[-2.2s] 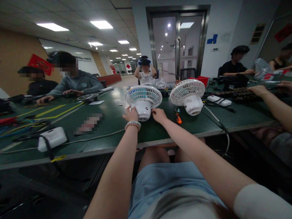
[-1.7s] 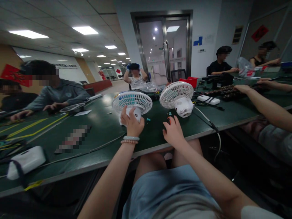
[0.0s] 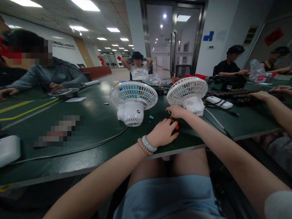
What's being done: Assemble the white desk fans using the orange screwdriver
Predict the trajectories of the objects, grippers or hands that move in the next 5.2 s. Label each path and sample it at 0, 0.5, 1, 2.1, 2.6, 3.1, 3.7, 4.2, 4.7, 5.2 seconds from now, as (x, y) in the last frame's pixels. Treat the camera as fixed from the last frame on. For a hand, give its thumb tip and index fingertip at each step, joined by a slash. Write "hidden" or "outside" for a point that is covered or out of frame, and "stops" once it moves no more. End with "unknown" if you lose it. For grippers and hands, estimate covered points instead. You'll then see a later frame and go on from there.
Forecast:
white desk fan with pale blades: (188, 96) (188, 96) (188, 96) (188, 96) (188, 96) (188, 96) (188, 96) (188, 96) (185, 96) (176, 94)
orange and black screwdriver: (175, 124) (172, 123) (168, 126) (163, 125) (162, 120) (163, 114) hidden hidden hidden hidden
left hand: (179, 134)/(178, 125) (175, 133)/(176, 127) (166, 135)/(171, 128) (158, 131)/(158, 130) (160, 125)/(160, 126) (165, 120)/(164, 115) (171, 112)/(172, 110) unknown
right hand: (172, 115)/(166, 111) (170, 115)/(166, 116) (169, 114)/(164, 115) (173, 115)/(170, 113) (173, 117)/(169, 114) (176, 117)/(170, 109) (174, 112)/(169, 103) (175, 107)/(167, 101) (185, 116)/(189, 97) (176, 104)/(177, 96)

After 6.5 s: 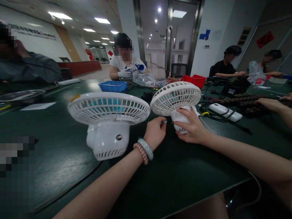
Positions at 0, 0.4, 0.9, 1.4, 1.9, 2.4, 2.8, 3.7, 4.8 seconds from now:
small light blue knob: (165, 122) (170, 122) (172, 123) stops
left hand: (165, 123)/(167, 120) (169, 125)/(172, 120) (170, 125)/(173, 120) (171, 123)/(173, 118) (171, 123)/(173, 120) (174, 121)/(173, 121) (174, 121)/(174, 120) (170, 118)/(173, 119) (167, 132)/(170, 136)
right hand: (179, 132)/(175, 125) (179, 132)/(175, 123) (183, 129)/(178, 120) (186, 127)/(178, 120) stops

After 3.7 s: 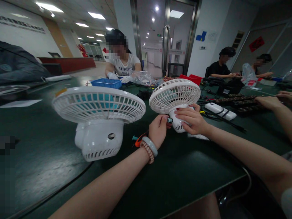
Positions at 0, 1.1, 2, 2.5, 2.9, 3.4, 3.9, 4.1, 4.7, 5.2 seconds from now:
left hand: (166, 117)/(169, 118) (163, 131)/(166, 135) (162, 125)/(168, 125) (164, 124)/(168, 126) (166, 123)/(170, 125) (166, 122)/(168, 121) (169, 121)/(169, 122) stops
right hand: (182, 124)/(175, 119) (183, 125)/(176, 120) (175, 127)/(172, 121) (170, 125)/(171, 122) stops

